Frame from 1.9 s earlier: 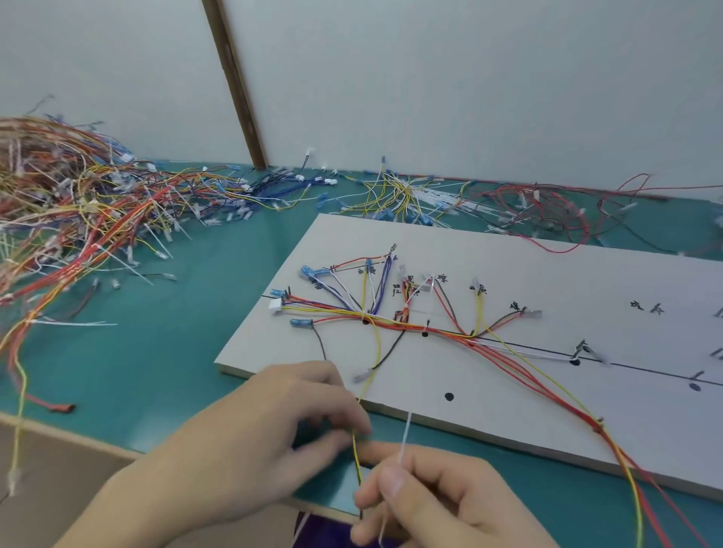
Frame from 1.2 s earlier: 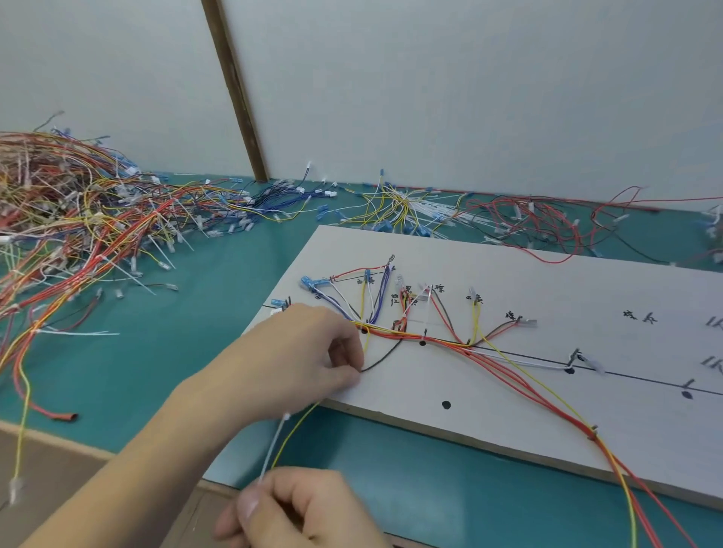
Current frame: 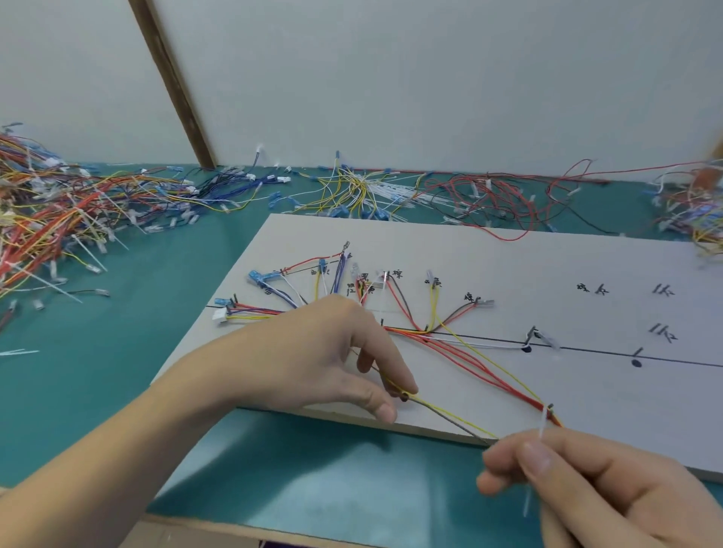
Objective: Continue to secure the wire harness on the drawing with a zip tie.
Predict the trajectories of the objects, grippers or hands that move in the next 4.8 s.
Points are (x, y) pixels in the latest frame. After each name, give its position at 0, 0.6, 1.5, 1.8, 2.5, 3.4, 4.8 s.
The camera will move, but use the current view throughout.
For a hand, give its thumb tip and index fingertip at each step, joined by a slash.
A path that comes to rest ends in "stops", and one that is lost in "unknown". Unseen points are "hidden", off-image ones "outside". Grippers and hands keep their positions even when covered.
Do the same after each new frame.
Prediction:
white zip tie: (535, 461) (555, 433) (436, 342) (436, 343) (432, 339) (415, 379) (410, 368)
left hand: (401, 415)/(416, 387) (417, 382)/(422, 377) (414, 373)/(405, 361) (413, 372)/(402, 363) (413, 375)/(407, 360) (418, 369)/(412, 360) (409, 376)/(410, 378)
right hand: (541, 477)/(484, 459) (520, 404)/(511, 427) (418, 340)/(413, 360) (420, 343)/(415, 359) (455, 316)/(444, 309) (417, 360)/(419, 344) (415, 362)/(408, 358)

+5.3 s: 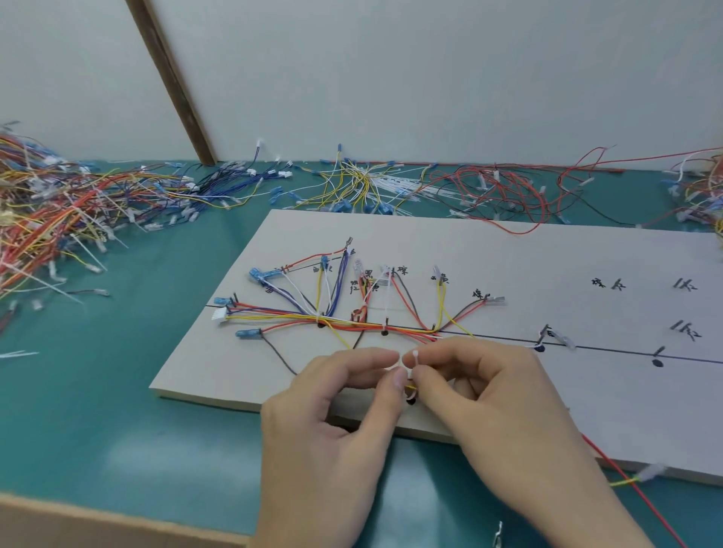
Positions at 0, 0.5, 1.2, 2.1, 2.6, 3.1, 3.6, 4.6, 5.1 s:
white zip tie: (407, 373) (410, 369) (407, 366) (414, 352) (417, 358) (422, 360) (419, 352) (417, 339) (424, 330)
left hand: (405, 379)/(396, 352) (403, 377)/(408, 355) (403, 377)/(405, 354) (418, 344)/(414, 345) (420, 359)/(418, 363) (419, 361)/(417, 354) (419, 357)/(428, 347) (412, 355)/(412, 362) (410, 370)/(415, 376)
right hand: (412, 370)/(404, 356) (417, 369)/(400, 361) (412, 374)/(394, 364) (428, 343)/(407, 343) (425, 341)/(420, 348) (424, 340)/(421, 359) (420, 335)/(420, 356) (425, 299)/(421, 325) (443, 273)/(431, 304)

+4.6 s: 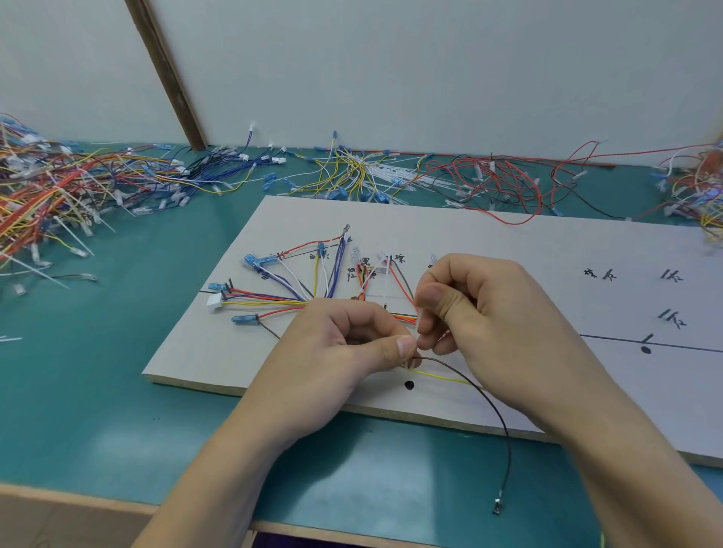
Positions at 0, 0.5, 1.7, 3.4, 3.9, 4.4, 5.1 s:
white zip tie: (418, 325) (425, 316) (439, 326) hidden hidden (425, 401) (425, 401)
left hand: (412, 341)/(413, 348) (410, 356)/(415, 362) (401, 347)/(410, 340) unknown
right hand: (426, 286)/(422, 311) (444, 261)/(433, 290) (401, 390)/(450, 263) unknown

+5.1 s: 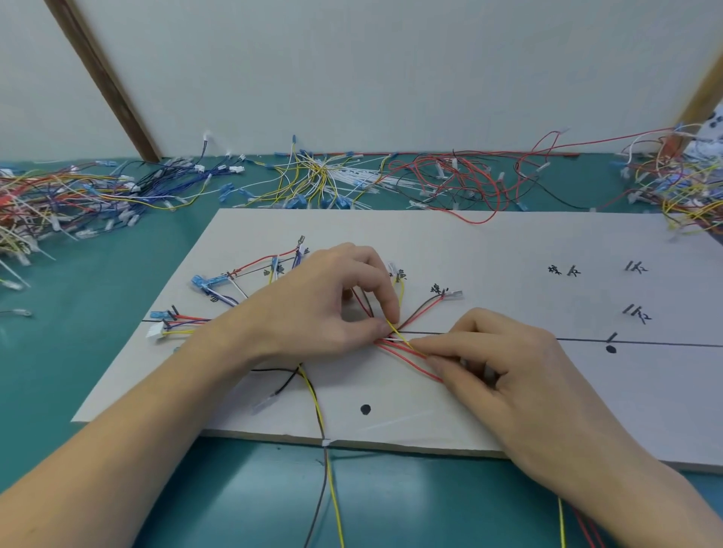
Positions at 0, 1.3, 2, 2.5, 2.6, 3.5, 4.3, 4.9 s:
left hand: (387, 328)/(398, 326) (399, 346)/(398, 328) (402, 345)/(397, 330) (405, 341)/(402, 330) (404, 342)/(400, 331) (404, 338)/(399, 325) (404, 336)/(397, 323) (402, 333)/(396, 322)
right hand: (434, 362)/(406, 346) (513, 373)/(500, 344) (543, 498)/(521, 458) (520, 499)/(511, 435) outside/(507, 428) (362, 197)/(366, 200) (373, 191)/(382, 197) (370, 201)/(388, 193)

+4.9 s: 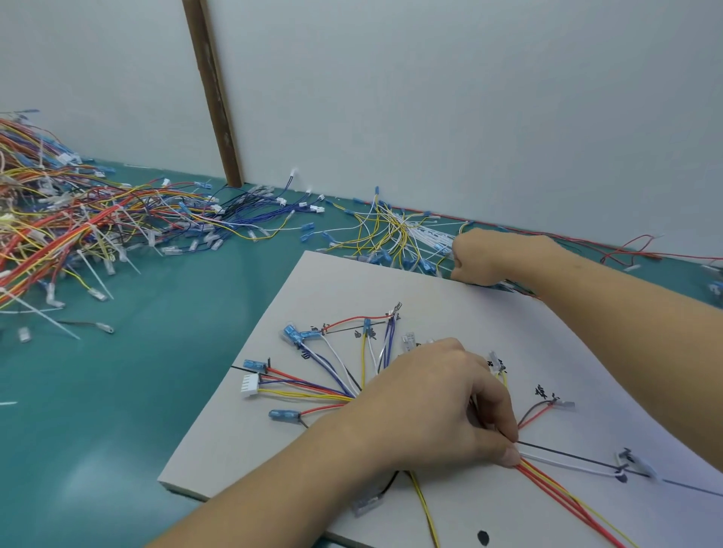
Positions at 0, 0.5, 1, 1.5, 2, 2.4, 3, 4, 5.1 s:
white zip tie: hidden hidden (465, 257) (508, 270) (544, 366) (576, 382) (555, 346) (562, 352) (571, 368)
left hand: (526, 449)/(516, 432) (527, 452)/(517, 435) (525, 452)/(513, 433) (528, 445)/(521, 434) (538, 382)/(525, 377) (541, 382)/(542, 391) (520, 369)/(515, 349) (527, 367)/(516, 356) (541, 372)/(526, 365)
right hand: (453, 269)/(476, 267) (460, 263)/(463, 268) (489, 262)/(487, 268) (503, 279)/(499, 281) (554, 382)/(526, 374) (570, 403)/(562, 399) (596, 374)/(587, 355) (578, 372)/(599, 367) (591, 370)/(577, 342)

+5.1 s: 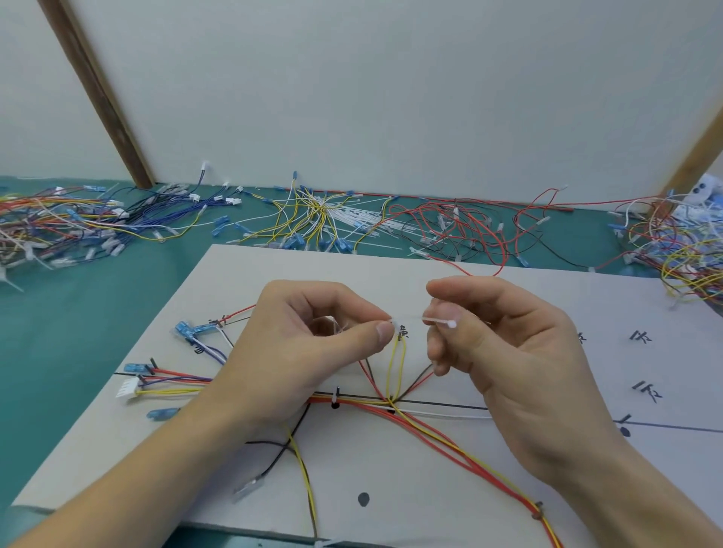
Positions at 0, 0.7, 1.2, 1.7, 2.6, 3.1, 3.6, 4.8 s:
white zip tie: (423, 320) (429, 305) (427, 311) (423, 318) (406, 316) (399, 340) (391, 366) (393, 371)
left hand: (393, 328)/(390, 325) (391, 321)/(390, 321) (394, 330)/(389, 327) (397, 329)/(393, 334) (384, 319)/(388, 316) (386, 341)/(393, 334) (374, 467)/(375, 420) (398, 443)/(391, 431)
right hand: (434, 318)/(426, 294) (462, 301)/(436, 284) (455, 309)/(424, 288) (446, 298)/(436, 298) (416, 319)/(414, 318) (399, 346)/(389, 337) (398, 356)/(387, 349) (399, 357)/(388, 349)

